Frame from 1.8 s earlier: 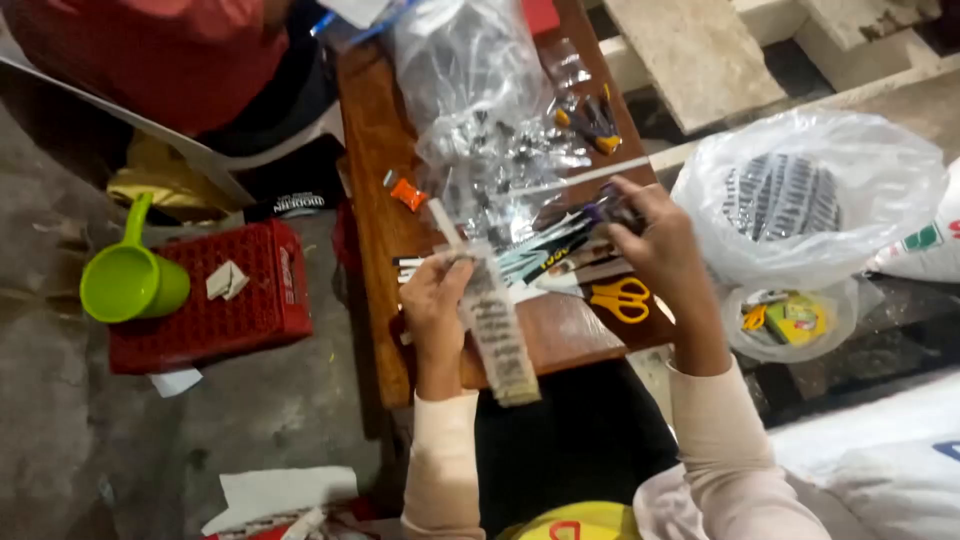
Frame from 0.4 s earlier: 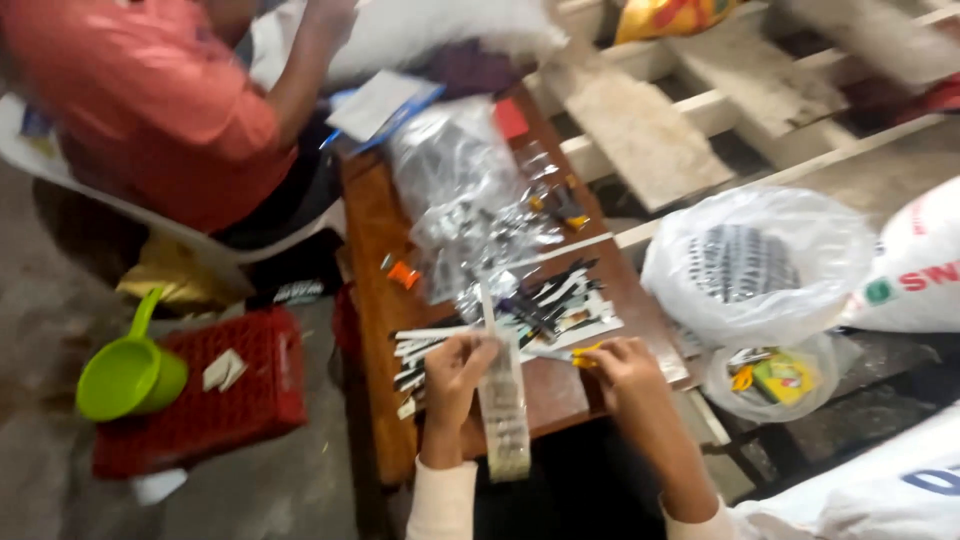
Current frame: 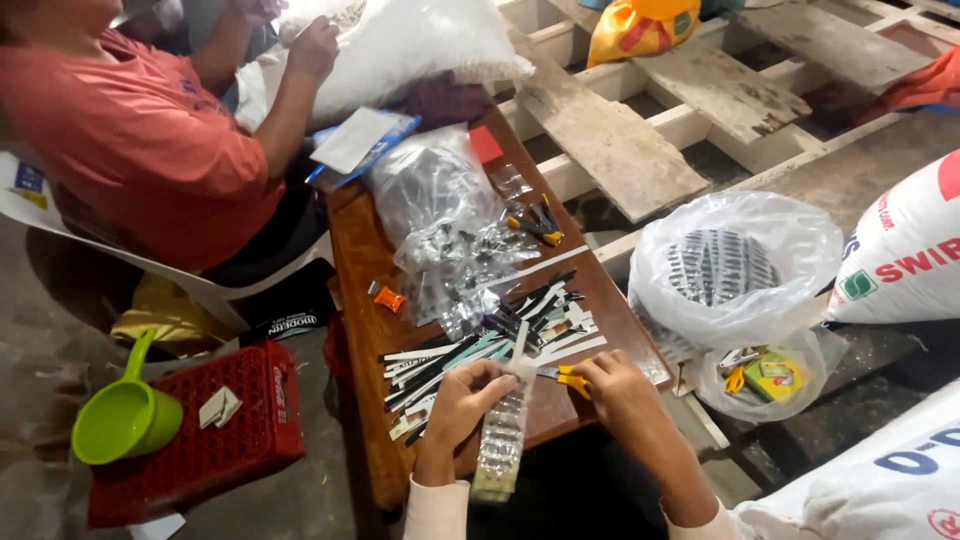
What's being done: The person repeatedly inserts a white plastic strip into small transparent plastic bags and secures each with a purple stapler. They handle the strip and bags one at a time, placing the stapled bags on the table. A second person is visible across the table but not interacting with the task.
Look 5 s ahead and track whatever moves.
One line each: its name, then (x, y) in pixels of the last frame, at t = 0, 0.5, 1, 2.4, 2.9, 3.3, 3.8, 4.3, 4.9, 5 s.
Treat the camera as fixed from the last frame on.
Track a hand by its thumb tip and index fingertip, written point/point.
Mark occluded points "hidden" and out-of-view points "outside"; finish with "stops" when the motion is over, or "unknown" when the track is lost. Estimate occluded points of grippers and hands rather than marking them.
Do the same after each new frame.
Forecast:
yellow-handled scissors: (564, 376) (581, 393) (551, 413) (608, 351) (599, 351) (598, 352) (589, 347) (569, 350) (564, 348) (558, 338)
strip of stapled clear sachets: (504, 423) (515, 426) (533, 436) (494, 360) (506, 347) (503, 346) (483, 346) (476, 358) stops
left hand: (514, 382)/(512, 386) (514, 402)/(516, 400) (531, 409)/(531, 406) (525, 327)/(532, 328) (534, 317)/(540, 308) (537, 304)/(535, 307) (524, 300)/(527, 301) (527, 308)/(529, 309) (518, 311)/(518, 310) (512, 306)/(512, 305)
right hand: (589, 388)/(574, 374) (592, 415)/(582, 390) (545, 425)/(534, 406) (598, 371)/(598, 343) (592, 372)/(587, 349) (591, 373)/(590, 345) (585, 366)/(579, 343) (572, 379)/(569, 342) (565, 373)/(563, 342) (561, 363)/(556, 331)

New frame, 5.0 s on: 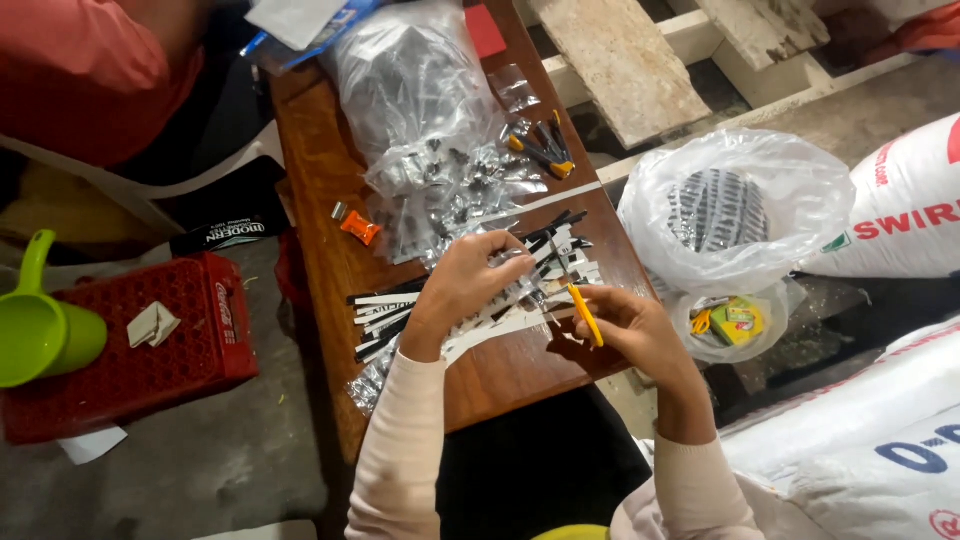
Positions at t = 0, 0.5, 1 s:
yellow-handled scissors: (579, 301) (581, 288) (536, 363)
strip of stapled clear sachets: (480, 315) (471, 308) (441, 354)
left hand: (537, 265)/(532, 261) (524, 247)/(515, 245) (443, 326)/(442, 310)
right hand: (578, 330)/(574, 290) (578, 311)/(573, 281) (549, 368)/(568, 375)

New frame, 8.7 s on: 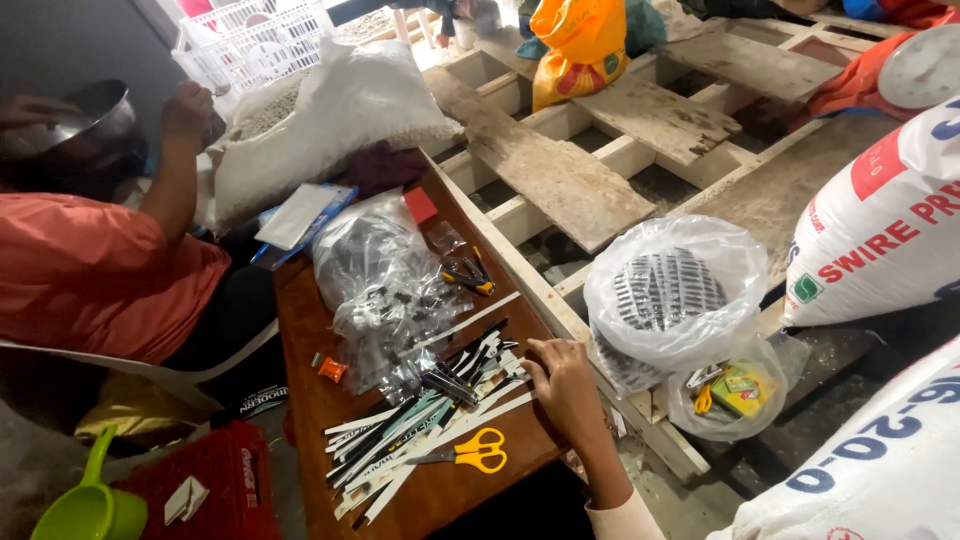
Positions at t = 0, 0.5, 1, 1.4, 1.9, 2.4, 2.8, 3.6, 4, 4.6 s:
long white plastic strip: (473, 318) (473, 318) (473, 318) (473, 318) (473, 318) (473, 318) (473, 318) (454, 324) (463, 316) (420, 317)
right hand: (521, 365)/(526, 341) (517, 369)/(523, 345) (513, 369)/(516, 349) (511, 368)/(516, 345) (507, 366)/(506, 360) (452, 455)/(449, 427) (497, 314)/(503, 317) (491, 299)/(511, 291) (501, 282)/(509, 279) (461, 276)/(464, 270)

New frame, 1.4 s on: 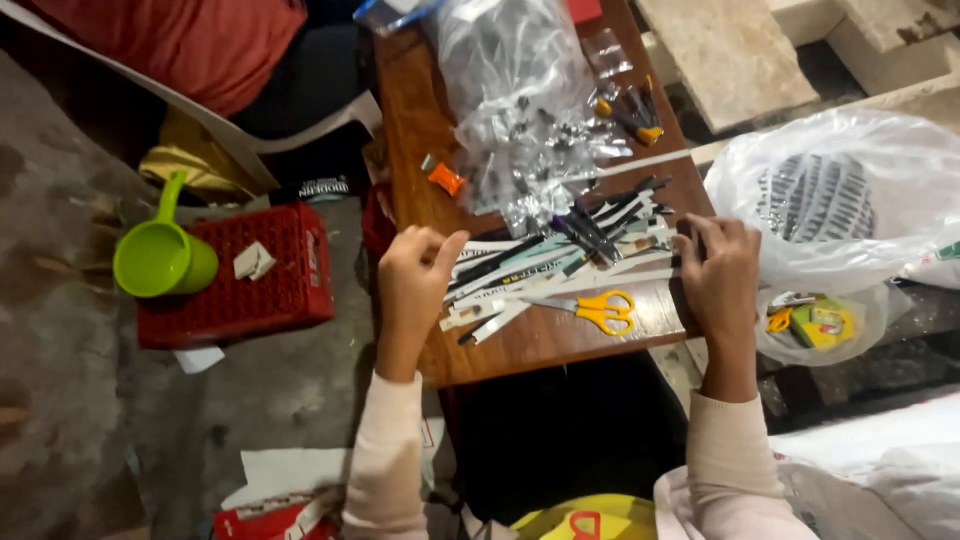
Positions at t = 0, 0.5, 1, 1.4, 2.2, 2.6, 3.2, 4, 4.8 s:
long white plastic strip: (630, 166) (630, 166) (630, 166) (630, 166) (604, 169) (625, 162) (630, 146) (543, 126) outside
left hand: (464, 240)/(450, 251) (546, 313)/(531, 285) (518, 310)/(510, 292) (551, 328)/(542, 286) (588, 335)/(576, 286) (546, 282)/(506, 233) (545, 224)/(503, 187) (582, 122)/(589, 107) (542, 60)/(545, 73)
right hand: (669, 240)/(686, 216) (681, 238)/(685, 230) (602, 316)/(605, 286) (696, 172)/(694, 178) (663, 151)/(686, 148) (694, 131)/(702, 131) (706, 103)/(716, 96) (655, 103)/(656, 83) (578, 189)/(582, 158)

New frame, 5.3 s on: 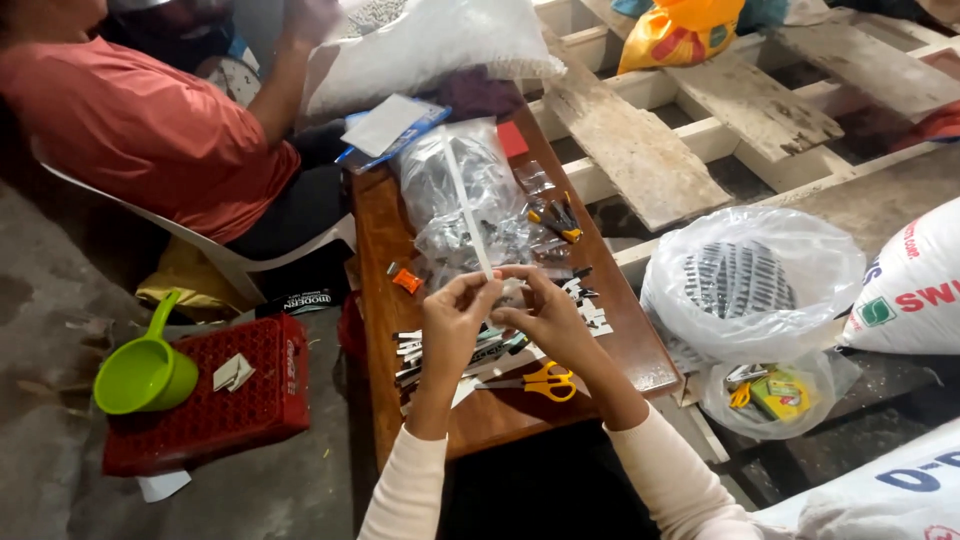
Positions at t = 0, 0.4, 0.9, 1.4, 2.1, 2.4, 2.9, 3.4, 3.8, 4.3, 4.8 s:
long white plastic strip: (468, 213) (313, 234) (271, 211) (310, 210) (342, 220) (350, 226) (407, 211) (435, 229) (429, 226) (433, 221) (450, 223)
small clear sachet of dark pieces: (510, 293) (430, 283) (400, 262) (415, 275) (420, 279) (420, 281) (455, 286) (482, 303) (476, 299) (476, 300) (491, 298)
small clear sachet of dark pieces: hidden hidden hidden hidden hidden hidden (510, 272) (494, 267) (482, 272) (497, 266) (492, 289)
left hand: (500, 283)/(497, 276) (398, 269)/(393, 261) (368, 255)/(367, 250) (386, 263)/(384, 259) (392, 264)/(393, 260) (396, 266)/(394, 260) (454, 268)/(435, 255) (485, 283)/(481, 282) (475, 277)/(473, 277) (481, 288)/(473, 263) (493, 298)/(465, 247)
right hand: (494, 316)/(497, 271) (452, 356)/(437, 312) (477, 301)/(463, 290) (574, 242)/(566, 237) (548, 253)/(546, 243) (529, 292)/(531, 272) (523, 265)/(518, 244) (502, 260)/(499, 250) (485, 287)/(484, 268) (514, 241)/(512, 244) (492, 266)/(494, 260)

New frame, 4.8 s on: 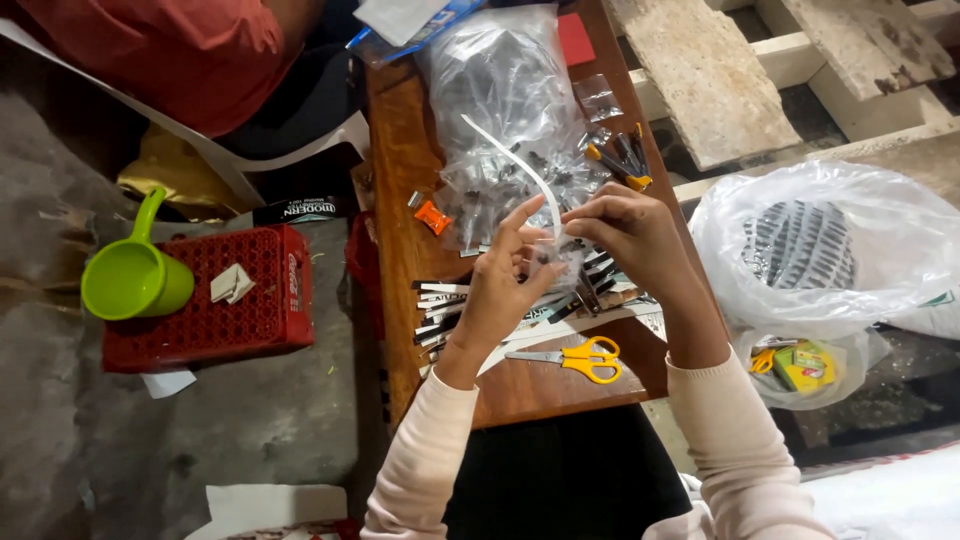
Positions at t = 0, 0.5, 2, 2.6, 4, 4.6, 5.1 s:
long white plastic strip: (523, 166) (560, 172) (543, 171) stops
small clear sachet of dark pieces: (558, 268) (566, 273) (565, 291) stops
small clear sachet of dark pieces: (561, 256) (569, 263) (567, 283) stops
left hand: (560, 268)/(532, 197) (554, 268)/(544, 201) (558, 266)/(567, 263) (561, 274)/(561, 265) stops
right hand: (566, 227)/(568, 218) (572, 235)/(575, 233) (558, 252)/(562, 254) (556, 254)/(561, 252) (573, 250)/(576, 254) (553, 260)/(557, 260) (553, 258)/(562, 261)

